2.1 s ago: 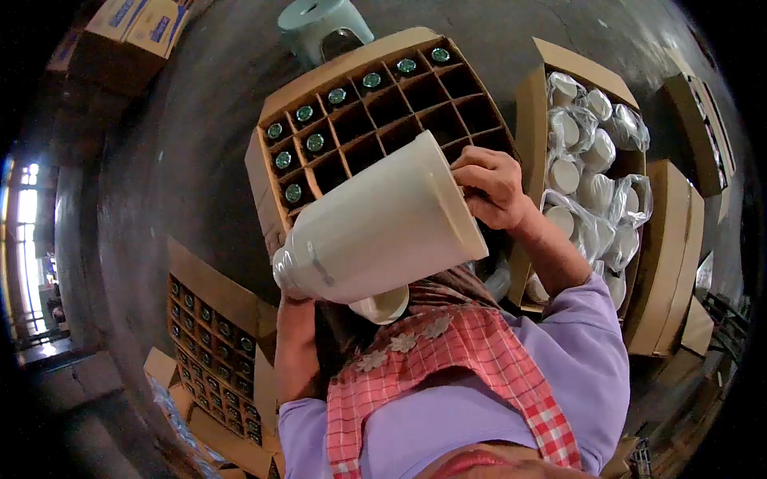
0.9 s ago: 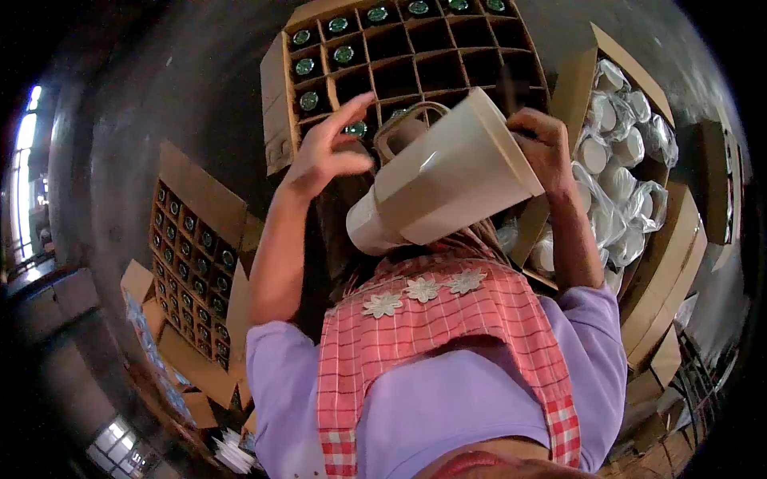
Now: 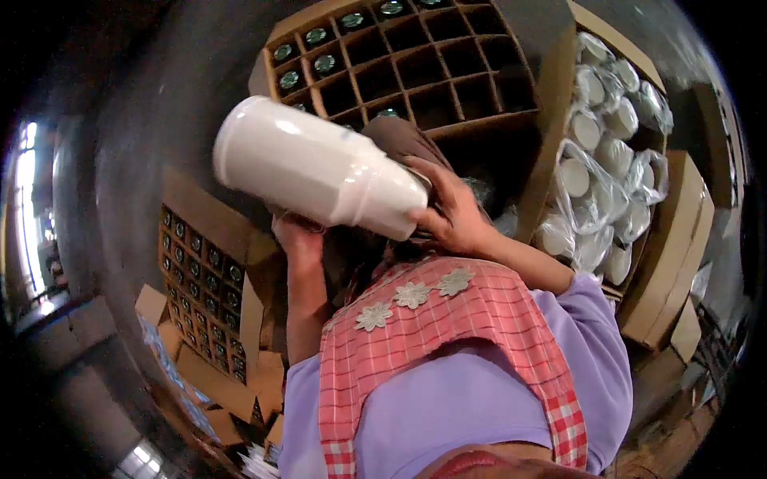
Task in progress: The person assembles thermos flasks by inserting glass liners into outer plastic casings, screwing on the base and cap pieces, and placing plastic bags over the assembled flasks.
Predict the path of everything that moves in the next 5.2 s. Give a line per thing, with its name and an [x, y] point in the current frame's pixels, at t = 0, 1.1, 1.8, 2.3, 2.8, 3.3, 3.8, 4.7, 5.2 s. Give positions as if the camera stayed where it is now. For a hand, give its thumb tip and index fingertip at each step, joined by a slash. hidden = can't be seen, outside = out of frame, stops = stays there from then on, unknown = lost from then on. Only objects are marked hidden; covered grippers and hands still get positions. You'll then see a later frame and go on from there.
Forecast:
white thermos flask with handle: [309, 165] [354, 154] [360, 154] [368, 156] [368, 156] [368, 156] [408, 135] [688, 135] [647, 123]
white cup cap: [395, 201] [371, 237] hidden hidden hidden hidden hidden hidden hidden
clear plastic bag: [489, 206] [465, 81] [382, 25] [383, 38] [356, 45] [322, 34] [404, 106] [694, 132] [653, 119]
left hand: [281, 197]/[288, 184] [315, 94]/[326, 90] [286, 52]/[331, 64] [301, 60]/[311, 60] [323, 66]/[326, 59] [258, 105]/[268, 117] [385, 271]/[390, 264] [453, 139]/[450, 107] [454, 145]/[452, 122]
right hand: [407, 219]/[410, 160] [411, 94]/[411, 88] [375, 51]/[364, 38] [368, 91]/[360, 80] [394, 24]/outside [441, 67]/[443, 71] [353, 206]/[337, 195] [665, 145]/[675, 146] [628, 149]/[635, 149]

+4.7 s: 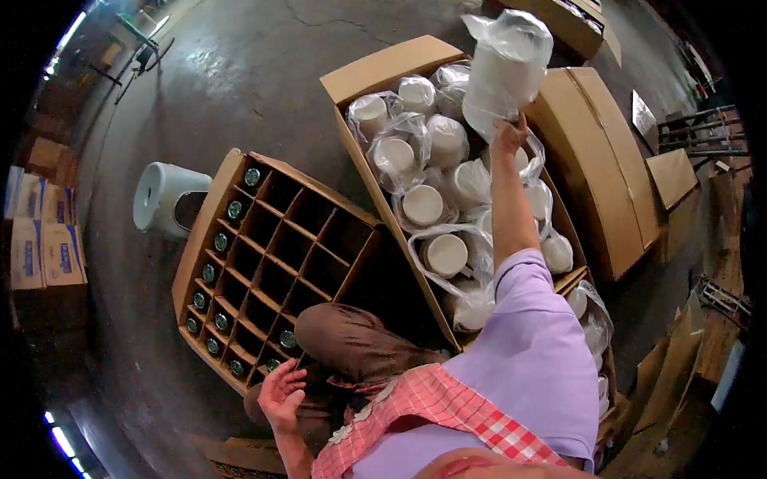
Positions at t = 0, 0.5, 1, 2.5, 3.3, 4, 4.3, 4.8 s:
white thermos flask with handle: [506, 74] [471, 107] [463, 108] stops
white thermos flask with handle: [445, 143] [445, 143] [442, 144] [309, 426] [286, 407] [267, 414] [227, 429] [206, 412]
white cup cap: [446, 134] [446, 134] [442, 137] [361, 449] [342, 418] [350, 413] stops
clear plastic bag: [506, 69] [470, 100] [461, 104] stops
clear plastic bag: [446, 143] [446, 143] [445, 144] [327, 401] [382, 288] [434, 332] stops
round cream base ring: hidden hidden hidden hidden [279, 343] [259, 335] [219, 360] [193, 356]
left hand: [301, 390]/[286, 363] [313, 377]/[303, 355] [313, 385]/[302, 365] [288, 458]/[277, 418] [319, 445]/[262, 420] [301, 450]/[256, 446] [244, 468]/[233, 449] [227, 456]/[217, 445]
right hand: [496, 119]/[505, 104] [477, 151]/[483, 141] [454, 129]/[461, 131] [299, 364]/[288, 344] [375, 275]/[368, 264] [245, 353]/[250, 339] [195, 396]/[192, 378] [179, 368]/[181, 362]

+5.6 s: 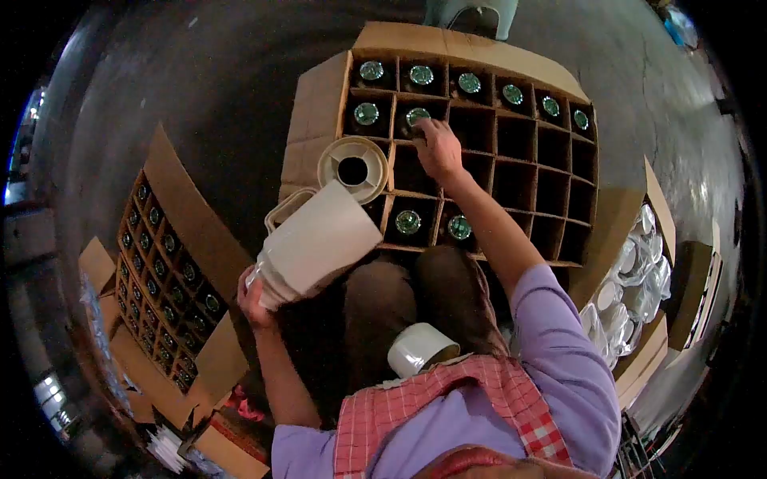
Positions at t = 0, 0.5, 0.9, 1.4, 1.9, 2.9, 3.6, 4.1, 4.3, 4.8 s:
white thermos flask with handle: [318, 243] [293, 226] [348, 263] [388, 359] [387, 310] [541, 393] [519, 391] [414, 350] [350, 288] [288, 287]
silver glass liner: [417, 117] [435, 102] [489, 394] [471, 372] [457, 341] [515, 386] [489, 400] [395, 332] [363, 306] [305, 254]
left hand: [254, 279]/[254, 263] [225, 280]/[237, 265] [248, 272]/[270, 229] [298, 348]/[331, 290] [294, 300]/[318, 292] [532, 477]/outside outside [351, 381]/[334, 346] [293, 316]/[288, 299] [274, 315]/[274, 299]
right hand: [419, 141]/[419, 121] [458, 109]/[456, 61] [526, 360]/[481, 270] [545, 352]/[551, 345] [495, 401]/[519, 385] [579, 341]/[551, 290] [564, 325]/[527, 291] [483, 307]/[464, 276] [443, 192]/[436, 187] [356, 193]/[355, 165]

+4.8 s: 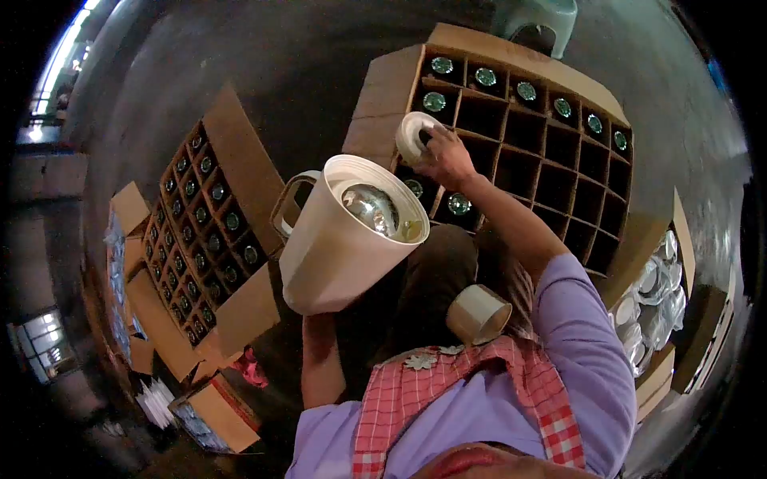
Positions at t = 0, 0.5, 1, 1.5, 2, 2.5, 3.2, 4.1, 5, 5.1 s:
white thermos flask with handle: [348, 237] [403, 236] [454, 251] [521, 277] [530, 316] [562, 303] [558, 282] [548, 295] [573, 313] [580, 314]
round cream base ring: [417, 138] [493, 217] [567, 272] [598, 229] [609, 332] [611, 250] [628, 267] [608, 300] [647, 329] [652, 331]
left hand: [329, 261]/[331, 247] [348, 267]/[357, 250] [387, 255]/[407, 243] [406, 285]/[408, 255] [437, 284]/[448, 266] [489, 317]/[493, 297] [447, 263]/[449, 240] [469, 280]/[474, 239] [511, 298]/[520, 270] [520, 316]/[530, 280]
right hand: [422, 166]/[424, 141] [509, 310]/[514, 244] [558, 361]/[578, 302] [620, 250]/[591, 221] [578, 404]/[611, 354] [649, 270]/[611, 239] [637, 324]/[637, 278] [614, 308]/[625, 292] [637, 315]/[639, 300] [633, 306]/[632, 293]

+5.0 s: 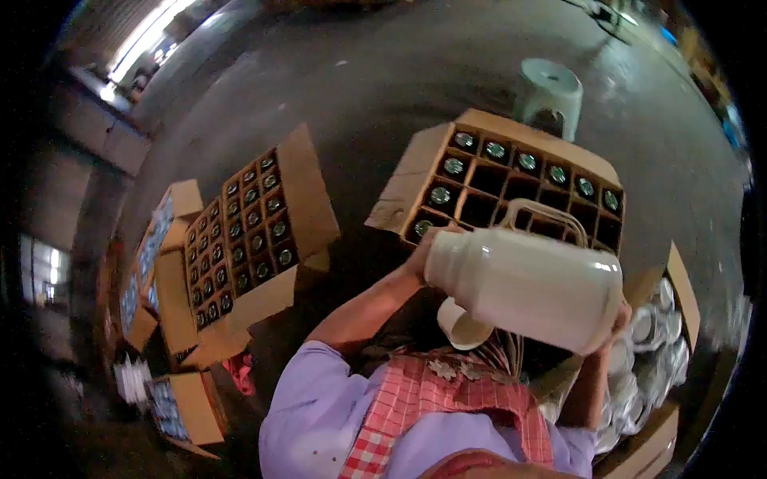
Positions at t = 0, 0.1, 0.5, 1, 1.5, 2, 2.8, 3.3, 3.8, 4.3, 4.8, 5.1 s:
white thermos flask with handle: [527, 285] [533, 286] [537, 289] [546, 304] [547, 335] [518, 326] [459, 275] [470, 278] [498, 266] stops
white cup cap: [463, 325] [463, 325] [463, 325] [463, 325] [463, 325] [448, 323] [431, 336] [432, 338] [439, 343] [445, 346] stops
clear plastic bag: [523, 387] [523, 387] [523, 387] [523, 387] [523, 387] [523, 387] [523, 387] [522, 382] [561, 275] [544, 205] [539, 206] [506, 239]
round cream base ring: [609, 305] [613, 305] [606, 299] [614, 330] [617, 361] [569, 330] [458, 196] [462, 210] [523, 220] [531, 220] stops
left hand: [469, 260]/[478, 244] [465, 251]/[476, 234] [481, 271]/[488, 243] [490, 266]/[504, 259] [504, 305]/[524, 278] [504, 295]/[530, 281] [415, 265]/[420, 260] [427, 242]/[429, 237] [474, 201]/[479, 207] [495, 208]/[496, 204] [487, 185]/[489, 182] [422, 268]/[426, 269]
right hand: [596, 296]/[598, 285] [598, 298]/[596, 291] [611, 298]/[603, 291] [612, 322]/[617, 316] [603, 368]/[602, 366] [570, 328]/[574, 320] [500, 341]/[489, 312] [515, 399]/[515, 383] [578, 254]/[578, 252] [589, 215]/[586, 209] [587, 229]/[586, 230] [516, 342]/[514, 332]

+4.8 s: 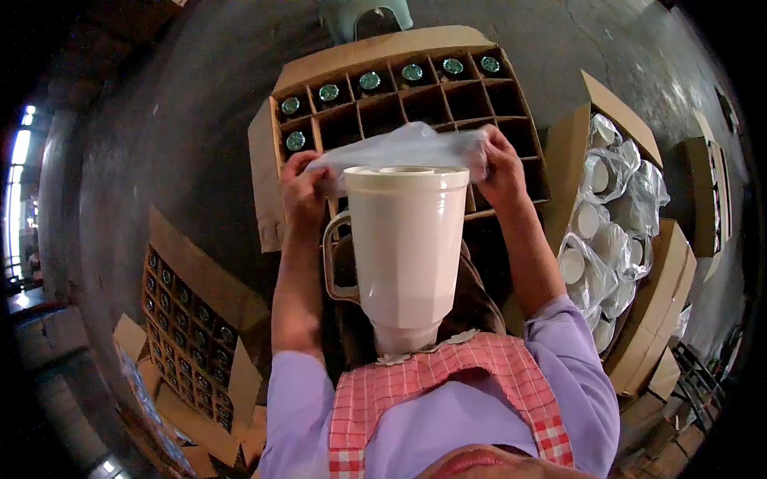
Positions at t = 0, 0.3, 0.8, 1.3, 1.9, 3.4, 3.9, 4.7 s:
white thermos flask with handle: [405, 254] [405, 254] [417, 243] [533, 192] [629, 211] [628, 203] [647, 236] [627, 199]
white cup cap: [405, 338] [405, 338] [452, 313] [533, 285] [596, 296] [613, 268] [658, 273] [629, 197]
clear plastic bag: [401, 150] [384, 219] [406, 231] [536, 183] [628, 197] [628, 197] [642, 235] [628, 197]
left hand: [326, 165]/[325, 159] [318, 313]/[323, 311] [373, 270]/[363, 249] [477, 201]/[471, 169] [601, 209]/[608, 210] [617, 211]/[620, 203] [633, 261]/[630, 257] [590, 239]/[590, 231]
right hand: [483, 138]/[482, 139] [469, 321]/[460, 314] [469, 358]/[492, 300] [583, 327]/[578, 267] [630, 301]/[618, 271] [639, 285]/[636, 273] [667, 269]/[674, 272] [595, 182]/[601, 172]

